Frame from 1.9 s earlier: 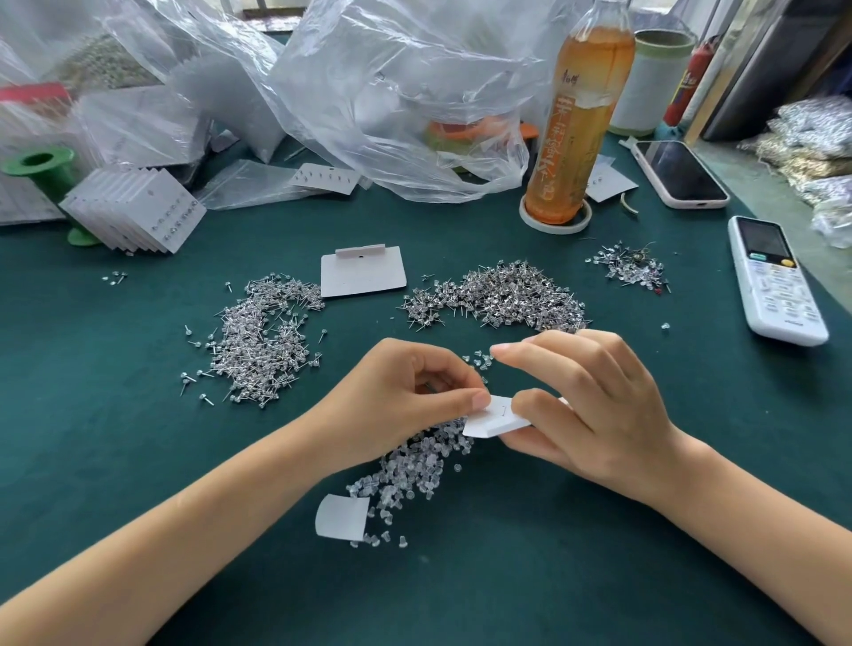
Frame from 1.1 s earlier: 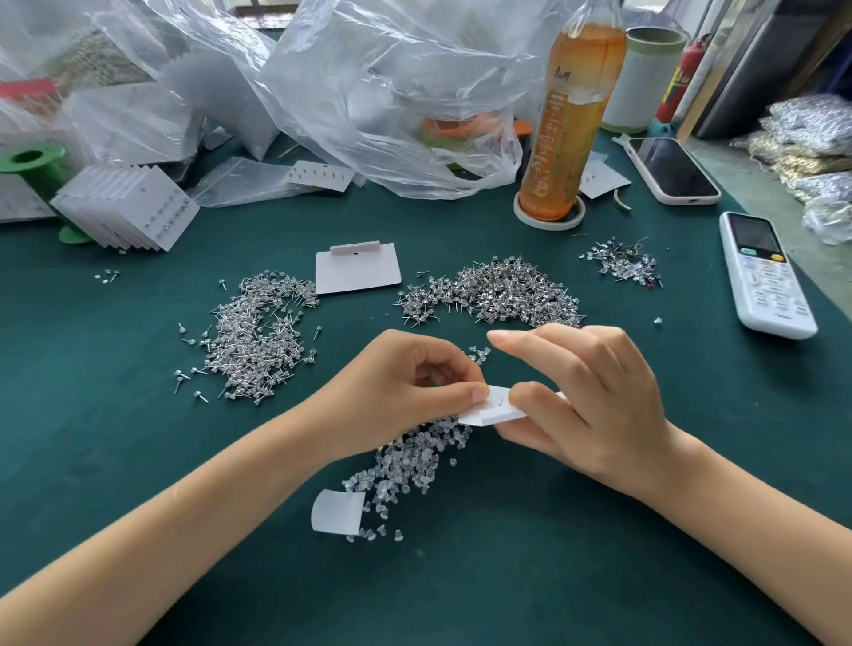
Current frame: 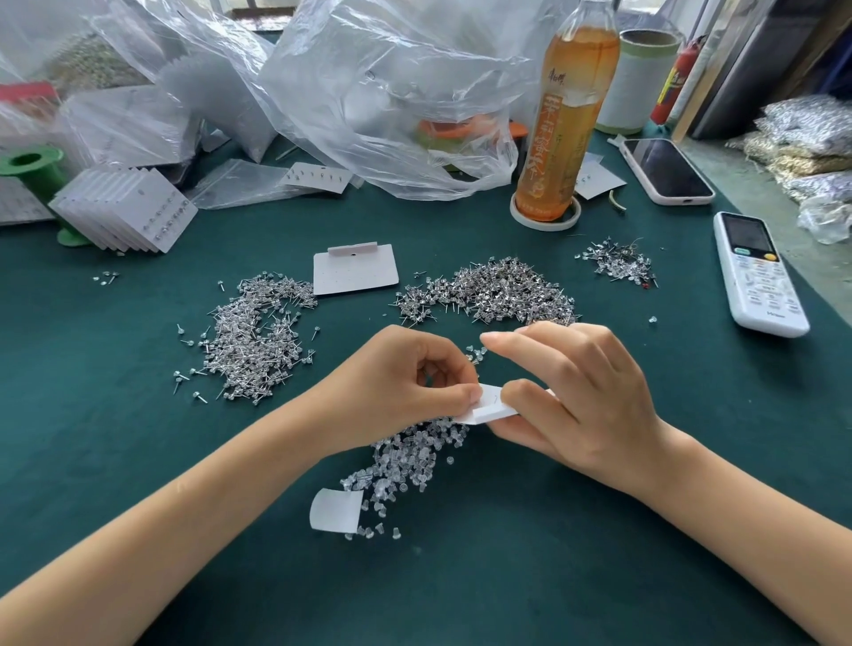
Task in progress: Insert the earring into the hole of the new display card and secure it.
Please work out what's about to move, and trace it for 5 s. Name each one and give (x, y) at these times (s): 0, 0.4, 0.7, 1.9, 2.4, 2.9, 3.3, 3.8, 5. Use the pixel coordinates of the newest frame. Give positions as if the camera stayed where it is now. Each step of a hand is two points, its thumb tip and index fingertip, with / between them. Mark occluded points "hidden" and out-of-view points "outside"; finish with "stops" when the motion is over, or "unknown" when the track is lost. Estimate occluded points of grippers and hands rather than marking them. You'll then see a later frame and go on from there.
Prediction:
white earring display card: (489, 405) (489, 407) (505, 390) (526, 364) (497, 402) (497, 408) (496, 409) (497, 414) (512, 312)
left hand: (481, 397)/(478, 403) (475, 399)/(475, 406) (435, 316)/(439, 322) (433, 357)/(438, 359) (486, 378)/(486, 385) (485, 385)/(486, 395) (488, 391)/(485, 401) (490, 400)/(490, 410) (485, 353)/(485, 362)
right hand: (477, 389)/(517, 383) (476, 394)/(516, 386) (479, 368)/(533, 364) (497, 353)/(542, 341) (479, 391)/(519, 373) (472, 395)/(517, 377) (470, 398)/(516, 379) (483, 397)/(518, 385) (542, 299)/(566, 240)

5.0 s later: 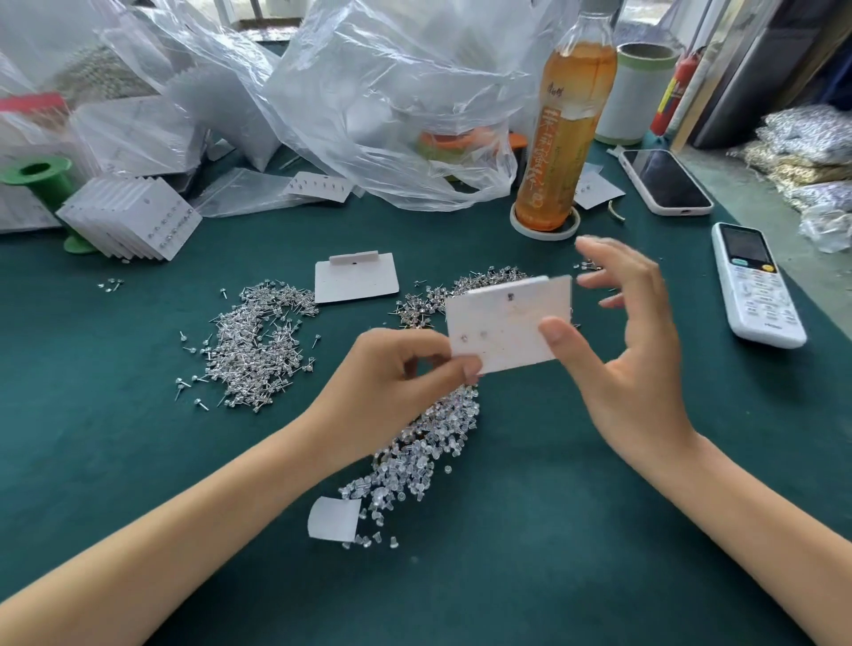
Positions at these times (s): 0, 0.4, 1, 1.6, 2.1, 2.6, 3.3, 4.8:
white earring display card: (510, 324) (495, 331) (338, 281) (264, 291) (275, 298) (316, 331) (309, 327) (277, 303)
silver stud earring: hidden hidden hidden (314, 344) (313, 350) (320, 314) (309, 324) (270, 304)
left hand: (483, 364)/(484, 372) (467, 363)/(425, 328) (352, 319)/(315, 239) (278, 321)/(234, 243) (288, 325)/(250, 253) (324, 361)/(298, 277) (322, 354)/(291, 269) (288, 330)/(254, 252)
right hand: (539, 311)/(564, 252) (521, 325)/(523, 324) (440, 296)/(442, 295) (309, 336)/(308, 331) (309, 346)/(310, 346) (331, 318)/(322, 318) (317, 323)/(305, 307) (329, 369)/(301, 361)

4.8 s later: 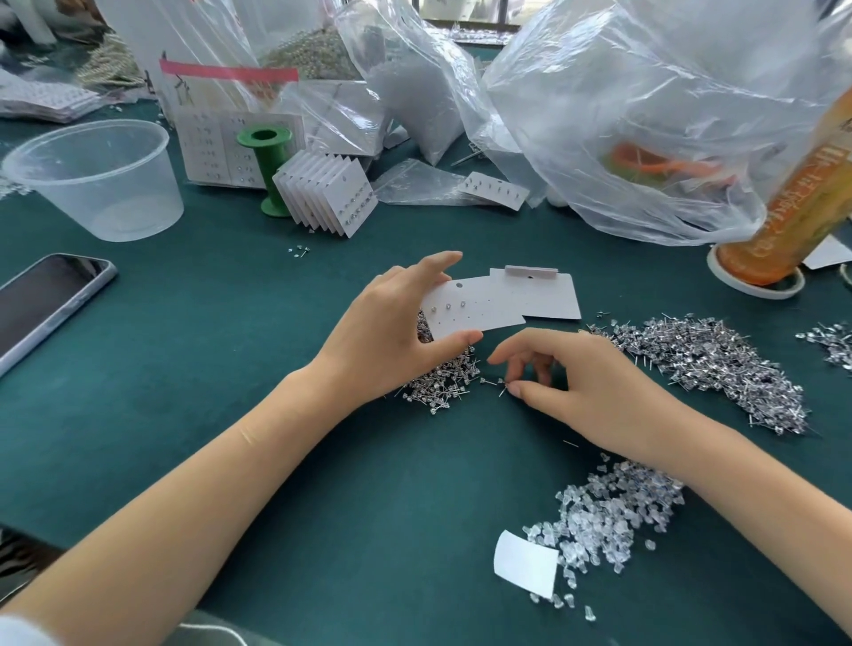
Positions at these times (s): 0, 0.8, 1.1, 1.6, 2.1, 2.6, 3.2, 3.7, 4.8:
white earring display card: (471, 306) (484, 324) (510, 354) (507, 347) (516, 336) (524, 351) (666, 330) (773, 412) (704, 488)
silver stud earring: (463, 305) (478, 322) (503, 350) (502, 342) (506, 335) hidden hidden hidden hidden
silver stud earring: (503, 392) (524, 336) (523, 334) (520, 341) (524, 335) hidden hidden hidden hidden
left hand: (478, 336)/(459, 250) (490, 359)/(481, 270) (508, 387)/(507, 290) (511, 375)/(504, 282) (514, 372)/(505, 268) (520, 384)/(516, 278) (536, 378)/(537, 308) (621, 455)/(633, 448) (691, 442)/(712, 430)
right hand: (510, 388)/(489, 373) (528, 348)/(530, 346) (529, 342)/(532, 340) (520, 342)/(520, 329) (530, 321)/(511, 339) (519, 348)/(507, 352) (668, 339)/(648, 315) (780, 417)/(761, 378) (759, 455)/(700, 460)

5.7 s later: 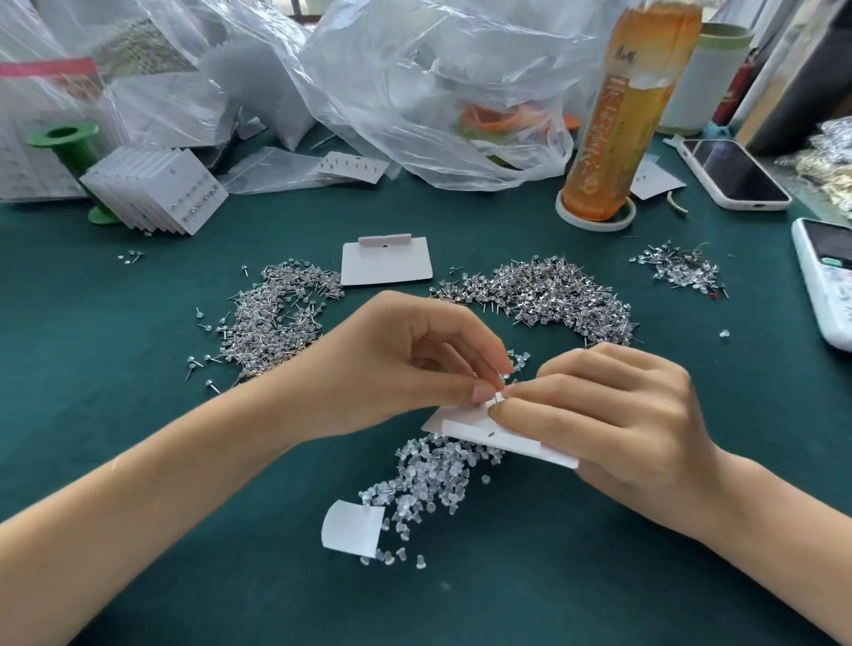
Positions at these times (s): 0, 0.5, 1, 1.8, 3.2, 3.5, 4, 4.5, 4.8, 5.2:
white earring display card: (501, 432) (498, 438) (499, 444) (497, 457) (579, 325) (511, 420) (486, 460) stops
left hand: (491, 401)/(504, 374) (491, 407)/(507, 385) (495, 401)/(506, 378) (496, 417)/(503, 395) (450, 413)/(459, 414) (448, 358)/(455, 350) (493, 420)/(504, 407) (497, 423)/(512, 409) (496, 424)/(519, 411) (492, 421)/(541, 389)
right hand: (524, 382)/(501, 400) (524, 386)/(504, 405) (513, 393)/(479, 406) (509, 407)/(488, 419) (563, 333)/(558, 326) (544, 378)/(504, 377) (496, 408)/(473, 415) (501, 407)/(468, 417) (501, 411)/(467, 422) (502, 408)/(462, 420)

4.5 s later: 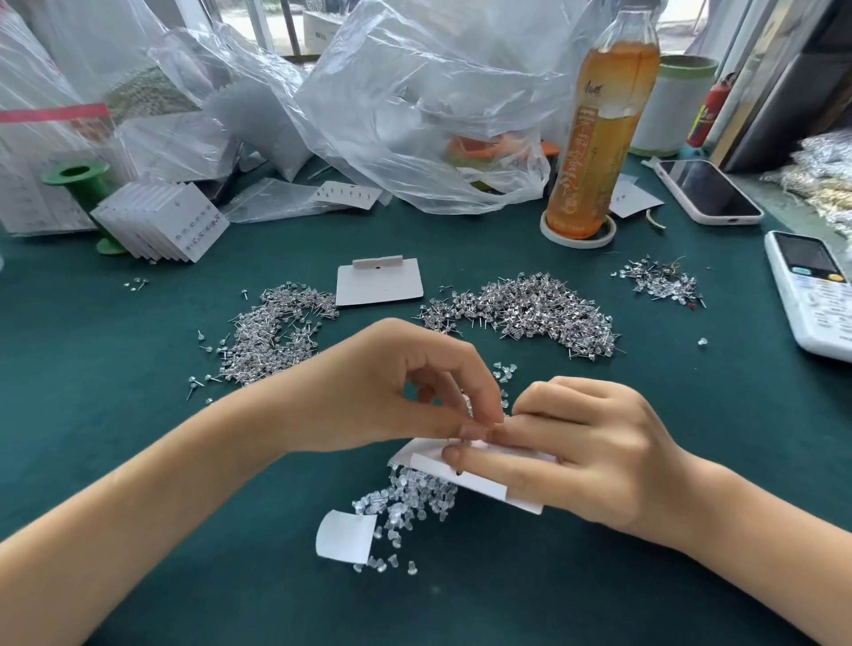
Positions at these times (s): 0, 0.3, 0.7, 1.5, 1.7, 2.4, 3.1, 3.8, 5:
white earring display card: (473, 470) (470, 473) (471, 472) (460, 444) (457, 454) (458, 462) (440, 314) (284, 295) (318, 321)
silver stud earring: hidden hidden hidden hidden hidden hidden hidden (290, 292) (324, 318)
silver stud earring: hidden hidden hidden hidden hidden hidden hidden (318, 371) (342, 308)
left hand: (483, 431)/(496, 417) (482, 432)/(502, 419) (478, 429)/(521, 397) (485, 406)/(504, 362) (482, 412)/(504, 371) (471, 433)/(493, 406) (446, 362)/(449, 250) (299, 331)/(274, 241) (326, 357)/(288, 233)
right hand: (485, 415)/(455, 426) (486, 420)/(454, 431) (486, 416)/(449, 429) (488, 410)/(474, 412) (483, 417)/(468, 418) (490, 416)/(465, 431) (447, 307)/(439, 285) (327, 374)/(335, 359) (340, 310)/(338, 300)

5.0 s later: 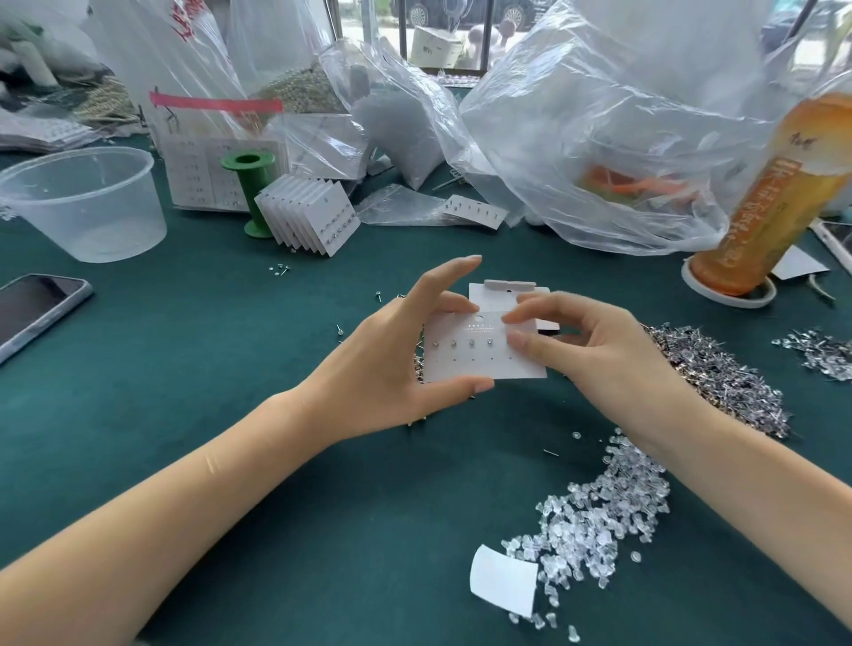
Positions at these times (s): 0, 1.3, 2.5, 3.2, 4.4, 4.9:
white earring display card: (483, 345) (472, 345) (484, 352) (723, 371) (665, 462) (661, 484)
left hand: (490, 383)/(476, 253) (482, 378)/(469, 261) (490, 390)/(486, 263) (590, 408)/(601, 406) (663, 400)/(673, 409) (694, 452)/(697, 461)
right hand: (502, 336)/(503, 326) (514, 317)/(510, 326) (500, 346)/(505, 351) (772, 381)/(755, 375) (750, 449)/(703, 460) (705, 466)/(683, 466)

